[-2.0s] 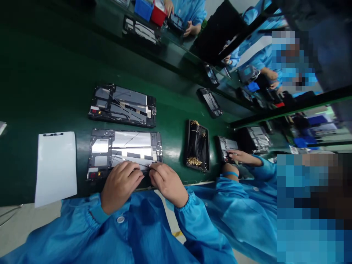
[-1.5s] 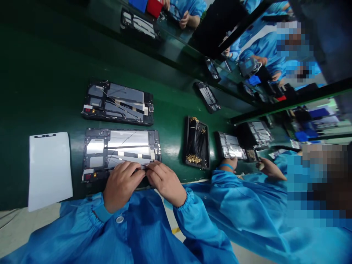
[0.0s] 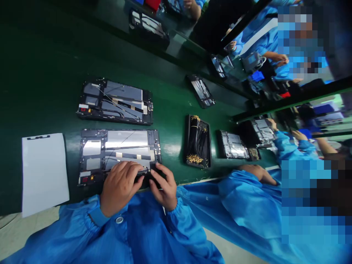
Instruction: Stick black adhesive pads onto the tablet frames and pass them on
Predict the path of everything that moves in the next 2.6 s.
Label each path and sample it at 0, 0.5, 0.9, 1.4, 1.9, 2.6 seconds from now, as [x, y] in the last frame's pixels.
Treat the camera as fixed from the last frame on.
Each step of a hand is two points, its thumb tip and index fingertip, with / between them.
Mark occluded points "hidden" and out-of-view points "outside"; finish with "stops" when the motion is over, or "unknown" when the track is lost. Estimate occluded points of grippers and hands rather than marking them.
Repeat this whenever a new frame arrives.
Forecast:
left hand: [142, 175]/[142, 170] [142, 174]/[143, 171] [124, 186]/[127, 182] [86, 190]/[90, 187] [86, 189]/[88, 184] [82, 190]/[84, 185]
right hand: [152, 180]/[150, 171] [149, 182]/[146, 175] [146, 184]/[142, 176] [148, 179]/[150, 174] [147, 175]/[148, 172] [145, 180]/[141, 174]

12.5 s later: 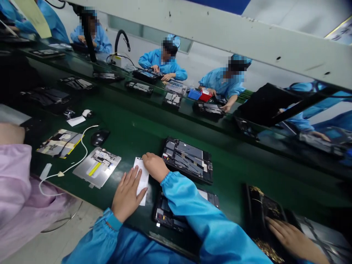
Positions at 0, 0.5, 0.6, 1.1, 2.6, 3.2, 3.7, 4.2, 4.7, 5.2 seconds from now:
black tablet frame with silver plate: [184, 210] [184, 210] [184, 210] [190, 203] [190, 201] [190, 202] [190, 205] [185, 209] [185, 209] [190, 203]
left hand: [145, 189]/[142, 170] [147, 187]/[144, 168] [146, 186]/[144, 167] [179, 231]/[181, 227] [183, 225]/[183, 225] [182, 223]/[183, 225] [151, 200]/[154, 196] [145, 188]/[145, 170] [145, 187]/[145, 171] [168, 233]/[171, 199]
right hand: [145, 160]/[144, 161] [159, 153]/[157, 155] [174, 176]/[172, 181] [193, 236]/[190, 231] [189, 230]/[189, 228] [191, 235]/[186, 225] [184, 240]/[182, 228] [141, 160]/[141, 160] [142, 152]/[141, 153] [228, 231]/[226, 233]

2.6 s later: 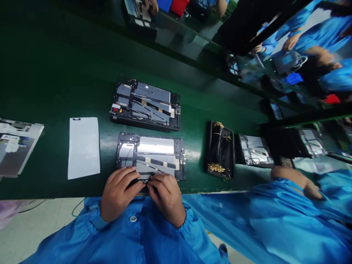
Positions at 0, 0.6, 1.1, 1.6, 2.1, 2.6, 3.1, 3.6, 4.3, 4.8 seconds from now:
black tablet frame with silver plate: [151, 158] [151, 158] [150, 161] [142, 170] [142, 170] [147, 162] [137, 156] stops
left hand: [142, 184]/[142, 184] [141, 183]/[142, 184] [98, 176]/[98, 171] [91, 162]/[83, 141] [90, 161]/[83, 142] [125, 198]/[121, 168] [141, 190]/[145, 186] [153, 182]/[152, 182] [155, 179]/[157, 179] [154, 178]/[158, 179]
right hand: [149, 185]/[148, 184] [151, 189]/[145, 183] [144, 195]/[140, 188] [73, 127]/[77, 127] [68, 116]/[70, 117] [186, 171]/[184, 172] [165, 182]/[160, 182] [161, 181]/[157, 179] [166, 181]/[162, 179] [165, 180]/[162, 178]

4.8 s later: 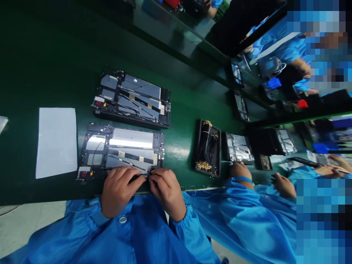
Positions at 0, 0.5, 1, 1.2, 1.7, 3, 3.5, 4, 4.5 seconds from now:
black tablet frame with silver plate: [122, 153] [122, 153] [123, 153] [123, 153] [123, 153] [126, 159] [133, 104] [131, 100] [131, 100]
white backing sheet of black adhesive pads: [57, 142] [57, 142] [57, 142] [57, 142] [57, 142] [57, 142] [57, 142] [48, 150] [43, 191]
left hand: [140, 178]/[144, 179] [140, 179]/[141, 176] [138, 180]/[138, 178] [138, 180]/[138, 179] [138, 179]/[139, 179] [103, 186]/[86, 156] [109, 126]/[86, 75] [42, 190]/[55, 181] outside
right hand: [152, 180]/[148, 178] [151, 187]/[146, 180] [148, 183]/[145, 177] [147, 181]/[143, 178] [147, 181]/[143, 179] [154, 185]/[162, 170] [152, 128]/[164, 109] [105, 180]/[95, 178] [102, 181]/[97, 157]

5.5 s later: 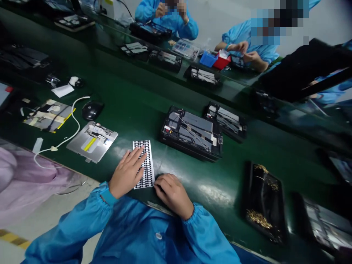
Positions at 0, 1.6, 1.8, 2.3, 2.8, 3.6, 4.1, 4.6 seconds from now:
black tablet frame with silver plate: [225, 120] [214, 106] [211, 104] [246, 91] [189, 183] [188, 176] [188, 176] [191, 174]
white backing sheet of black adhesive pads: [142, 164] hidden hidden [136, 151] stops
left hand: [144, 169]/[149, 155] [204, 88]/[195, 93] [200, 94]/[194, 96] [218, 87]/[209, 77] [158, 185]/[161, 175] [133, 169]/[137, 154] [141, 176]/[147, 164] [177, 194]/[178, 192]
right hand: [157, 185]/[154, 186] [219, 124]/[224, 126] unknown

